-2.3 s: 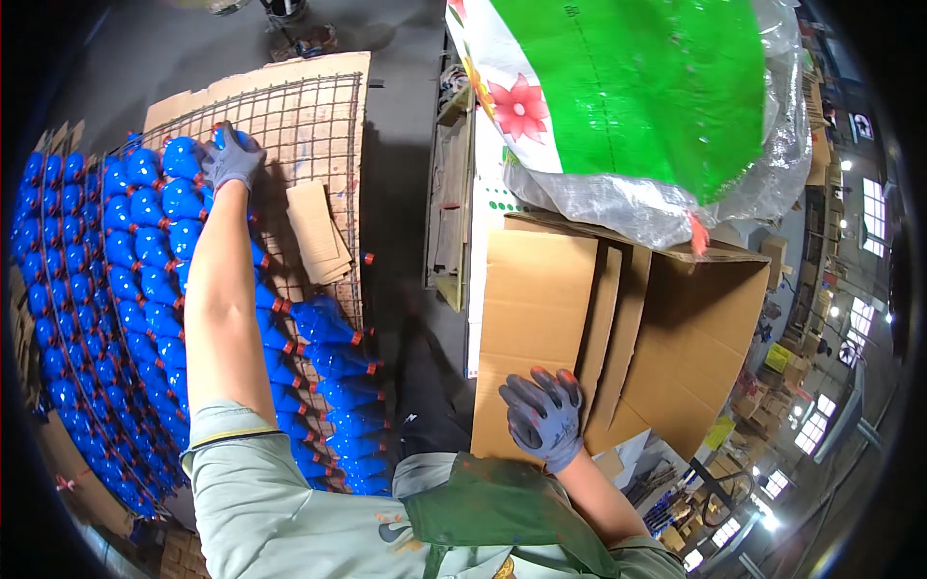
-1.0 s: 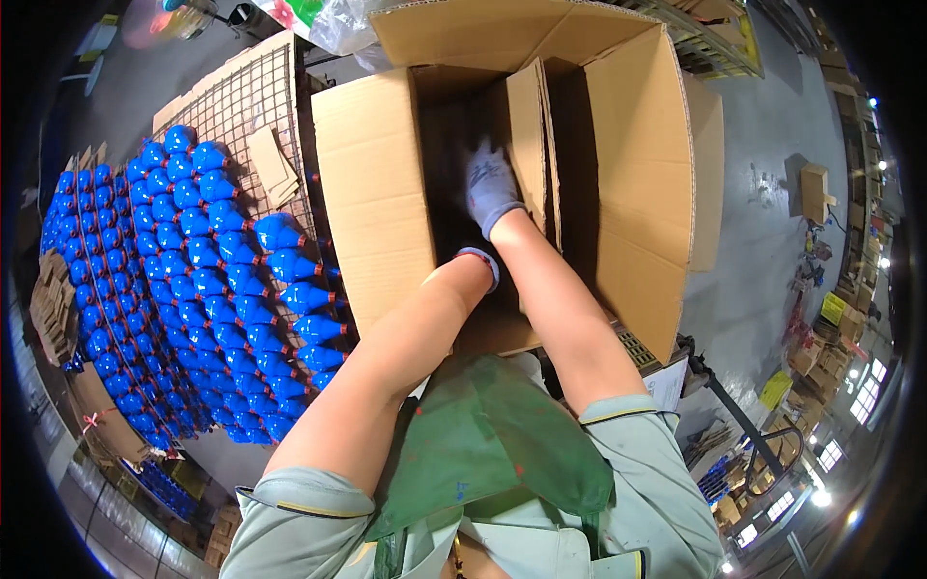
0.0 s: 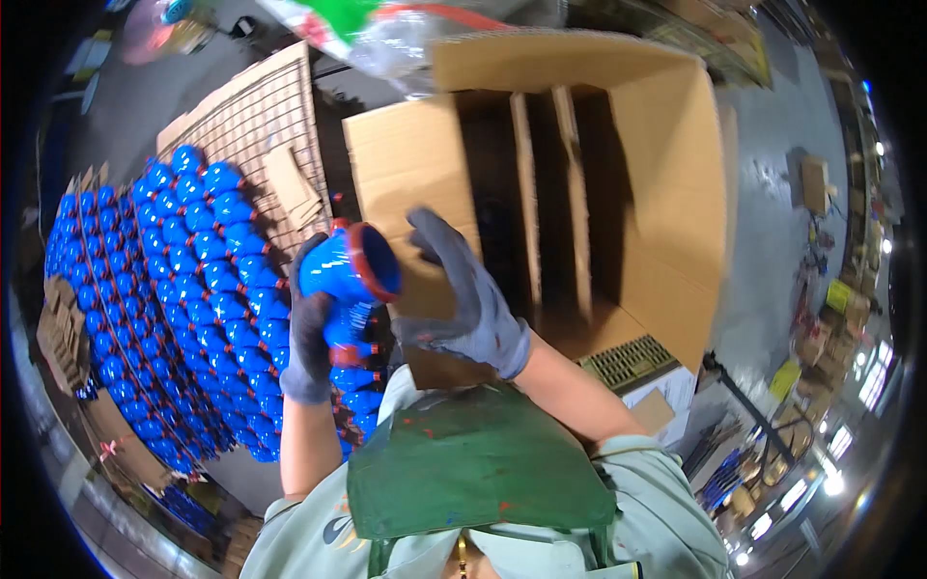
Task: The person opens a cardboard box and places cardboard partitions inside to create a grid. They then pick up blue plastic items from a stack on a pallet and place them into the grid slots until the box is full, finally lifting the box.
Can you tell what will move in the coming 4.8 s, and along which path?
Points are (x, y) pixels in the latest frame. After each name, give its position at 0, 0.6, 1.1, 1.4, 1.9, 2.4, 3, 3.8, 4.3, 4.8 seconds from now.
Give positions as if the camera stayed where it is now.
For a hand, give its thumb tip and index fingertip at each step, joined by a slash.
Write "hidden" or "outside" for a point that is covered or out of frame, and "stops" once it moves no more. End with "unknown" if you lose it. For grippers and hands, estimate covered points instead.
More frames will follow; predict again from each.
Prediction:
blue valve body with red rims: (348, 271) (551, 172) hidden hidden hidden hidden hidden hidden hidden hidden
blue valve body with red rims: (222, 178) (222, 178) (222, 178) (226, 177) (312, 198) (703, 274) (567, 188) hidden hidden hidden
thin stack of small cardboard spacers: (291, 185) (291, 185) (291, 185) (291, 185) (291, 185) (291, 185) (291, 185) (278, 165) (523, 325) (518, 297)
long cardboard partition: (524, 203) (469, 198) (517, 186) (517, 186) (517, 186) (517, 186) (493, 210) (535, 189) stops
long cardboard partition: (574, 203) (606, 174) (591, 193) (591, 193) (591, 193) (514, 188) (510, 198) (574, 196) stops
left hand: (318, 292)/(322, 242) (539, 265)/(540, 245) (290, 212)/(280, 190) (238, 168)/(212, 166) (295, 228)/(295, 182) (574, 278)/(572, 269) (584, 289)/(580, 268) (282, 179)/(264, 167) (465, 230)/(477, 208) (520, 260)/(508, 246)
right hand: (419, 304)/(426, 220) (544, 193)/(556, 153) (465, 235)/(466, 195) (430, 248)/(417, 217) (416, 253)/(432, 184) (748, 257)/(693, 203) (555, 207)/(552, 172) (578, 192)/(597, 155) (531, 294)/(510, 269) (545, 269)/(535, 250)

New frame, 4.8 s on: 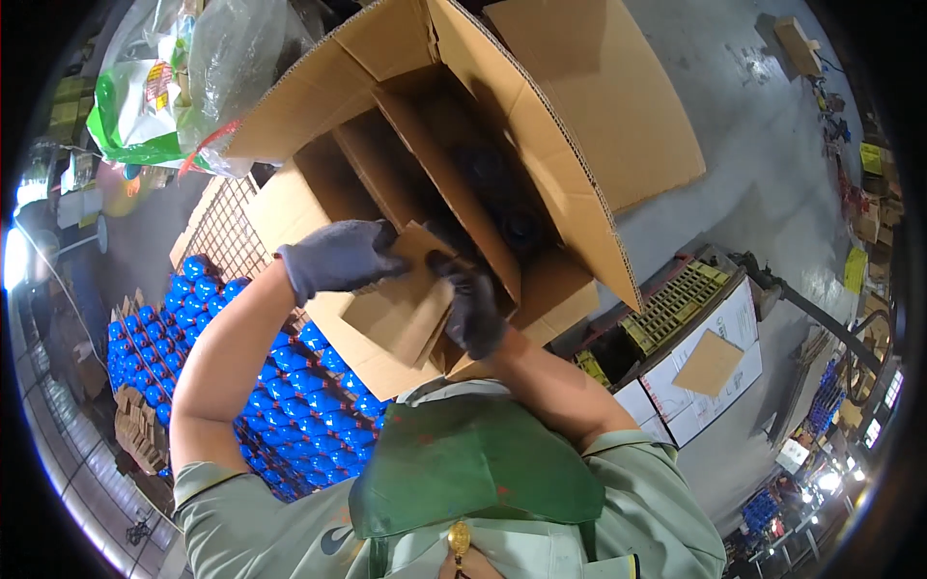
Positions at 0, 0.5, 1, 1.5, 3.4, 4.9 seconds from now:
blue valve body with red rims: (237, 294) (237, 294) (237, 294) (237, 294) (408, 146) hidden
blue valve body with red rims: (252, 315) (252, 315) (252, 315) (252, 315) (252, 315) (444, 138)
thin stack of small cardboard spacers: (403, 297) (450, 262) (428, 292) (353, 281) hidden hidden
long cardboard partition: (374, 181) (374, 181) (333, 192) (343, 184) (443, 159) (393, 235)
long cardboard partition: (446, 191) (446, 191) (431, 216) (398, 182) stops
left hand: (397, 262)/(394, 252) (441, 193)/(433, 186) (458, 153)/(464, 146) (363, 294)/(332, 239) (155, 451)/(136, 424) (437, 201)/(436, 182)
right hand: (438, 258)/(425, 244) (478, 252)/(465, 230) (446, 252)/(427, 240) (379, 240)/(366, 207) (372, 180)/(371, 138) (423, 128)/(428, 83)

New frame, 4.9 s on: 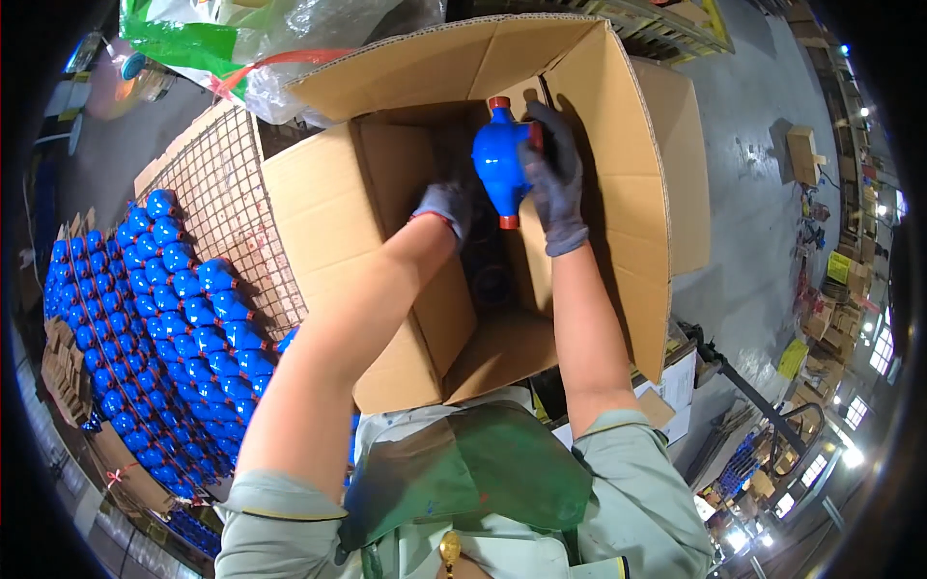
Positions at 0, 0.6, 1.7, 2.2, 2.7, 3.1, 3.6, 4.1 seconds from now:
blue valve body with red rims: (216, 275) (216, 275) (596, 293) (507, 138) (510, 145) hidden hidden hidden
blue valve body with red rims: (229, 305) (229, 305) (229, 305) (229, 305) (229, 305) (229, 305) (228, 305) (259, 292)
long cardboard partition: (417, 239) (440, 216) (440, 216) (418, 224) (418, 239) (427, 247) (452, 248) (452, 248)
long cardboard partition: (533, 217) (562, 182) (503, 129) (464, 213) (466, 216) (474, 215) (457, 231) (457, 231)
left hand: (470, 218)/(471, 197) (434, 291)/(439, 244) (529, 209)/(549, 177) (546, 178)/(544, 159) (545, 198)/(546, 186) (551, 254)/(548, 238) (236, 323)/(214, 317) (226, 316)/(221, 294)
right hand: (520, 154)/(536, 109) (460, 171)/(463, 139) (681, 250)/(569, 178) (504, 155)/(505, 116) (495, 151)/(501, 119) (498, 149)/(500, 134) (526, 117)/(513, 112) (253, 306)/(261, 283)

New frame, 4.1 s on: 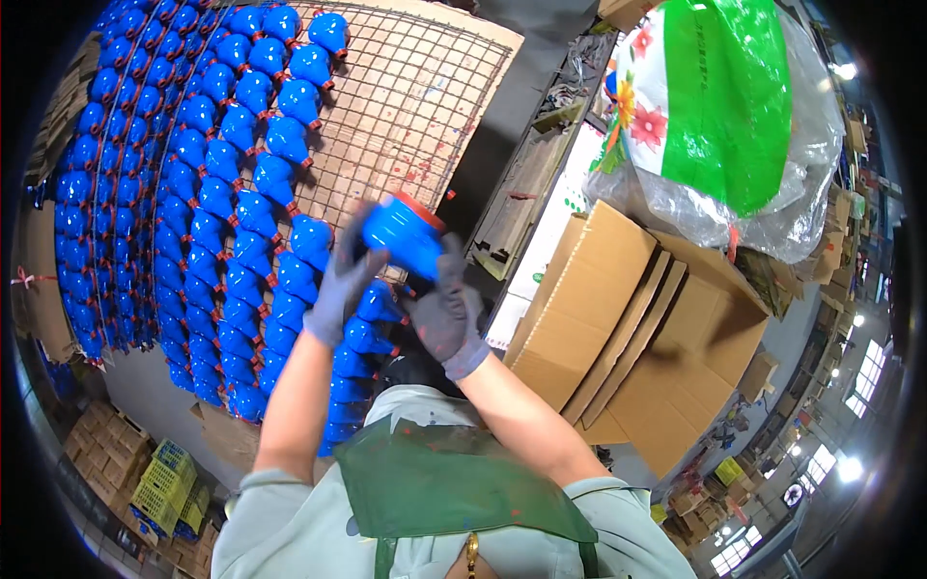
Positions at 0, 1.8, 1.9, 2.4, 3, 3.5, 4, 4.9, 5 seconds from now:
blue valve body with red rims: (404, 237) (564, 382) stops
blue valve body with red rims: (311, 239) (633, 393) (635, 394) (599, 352) hidden hidden (595, 387) stops
blue valve body with red rims: (377, 301) (359, 291) (359, 289) (383, 330) (638, 408) (621, 335) (589, 346) (594, 342) (605, 332)
thick stack of small cardboard spacers: hidden hidden hidden hidden hidden hidden hidden (690, 48) (725, 23)
long cardboard partition: (637, 343) (637, 343) (637, 343) (653, 330) (632, 341) stops
left hand: (381, 246)/(370, 209) (384, 293)/(349, 272) (382, 290)/(350, 271) (365, 336)/(428, 328) (627, 437)/(633, 401) (569, 375)/(565, 353) (776, 305)/(783, 292) (677, 84)/(666, 56) (720, 76)/(722, 46)
right hand: (438, 267)/(436, 241) (646, 391)/(665, 377) (647, 395)/(665, 381) (603, 352)/(607, 341) (651, 449)/(684, 415) (616, 346)/(630, 334) (590, 331)/(588, 325) (599, 332)/(598, 326) (619, 340)/(624, 333)

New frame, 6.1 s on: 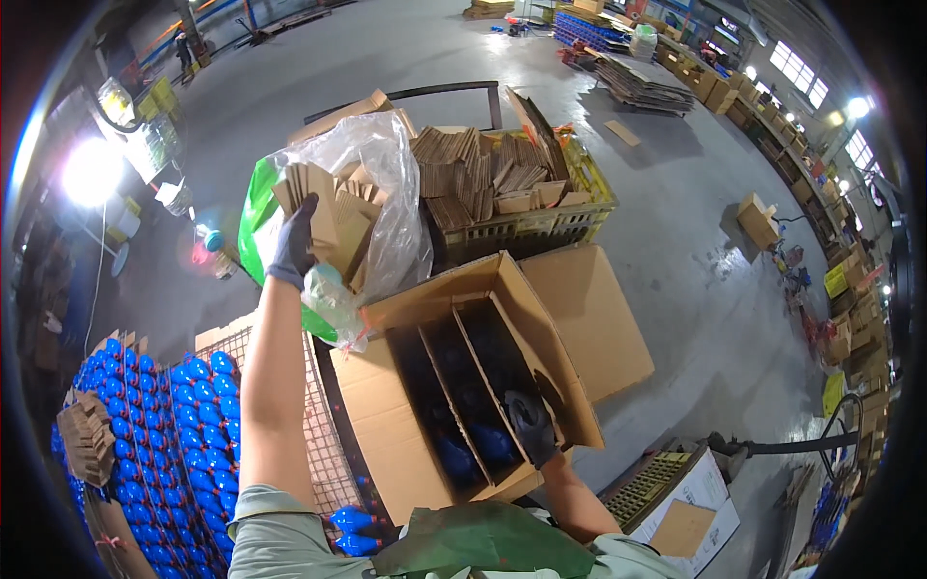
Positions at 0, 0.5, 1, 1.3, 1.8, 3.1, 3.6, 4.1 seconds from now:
blue valve body with red rims: (293, 506) (293, 506) (293, 506) (293, 506) (293, 506) (293, 506) (298, 486) (494, 409)
thick stack of small cardboard spacers: (311, 207) (459, 384) (535, 450) (520, 453) (521, 480) (313, 456) (312, 435) (312, 435)
left hand: (323, 206)/(323, 201) (464, 431)/(438, 372) (428, 416)/(431, 401) (454, 433)/(446, 414) (472, 419)/(468, 415) (296, 461)/(286, 459) (279, 485)/(298, 478) (460, 445)/(459, 437)
right hand: (508, 409)/(510, 396) (464, 387)/(458, 341) (551, 434)/(530, 408) (532, 439)/(522, 429) (544, 454)/(524, 438) (390, 442)/(376, 423) (393, 439)/(378, 423) (502, 375)/(483, 361)

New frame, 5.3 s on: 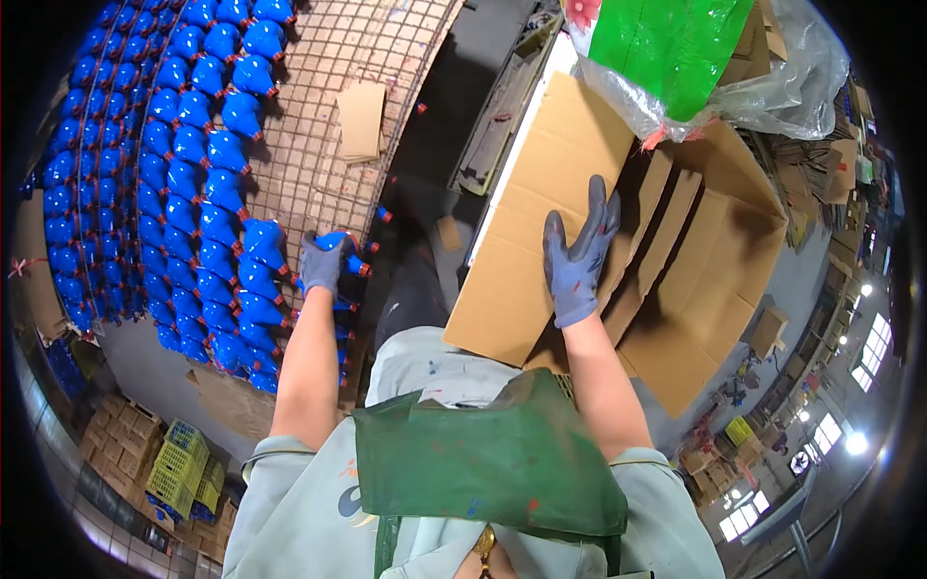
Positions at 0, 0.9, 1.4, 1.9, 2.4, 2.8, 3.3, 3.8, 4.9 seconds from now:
blue valve body with red rims: (336, 250) (689, 277) (619, 251) (622, 254) (626, 257) (626, 257) (626, 257) hidden hidden
blue valve body with red rims: (264, 240) (264, 240) (264, 240) (278, 236) (705, 330) (692, 258) hidden hidden hidden
thick stack of small cardboard spacers: (361, 122) (361, 122) (361, 122) (361, 122) (361, 122) (361, 122) (361, 122) (412, 96) (628, 345)
long cardboard partition: (659, 253) (623, 267) (665, 236) (673, 234) (673, 234) (610, 232) (664, 255) stops
left hand: (345, 239)/(313, 234) (585, 277)/(595, 259) (467, 293)/(473, 267) (264, 226)/(267, 221) (608, 328)/(609, 305) (620, 281)/(622, 269) (570, 257)/(598, 239) (402, 102)/(378, 90) (635, 201)/(634, 190)
right hand: (550, 221)/(595, 183) (716, 282)/(733, 264) (631, 215)/(636, 199) (546, 231)/(568, 188) (742, 343)/(733, 295) (706, 246)/(708, 247) (639, 231)/(642, 223) (610, 276)/(629, 247) (645, 337)/(629, 304)

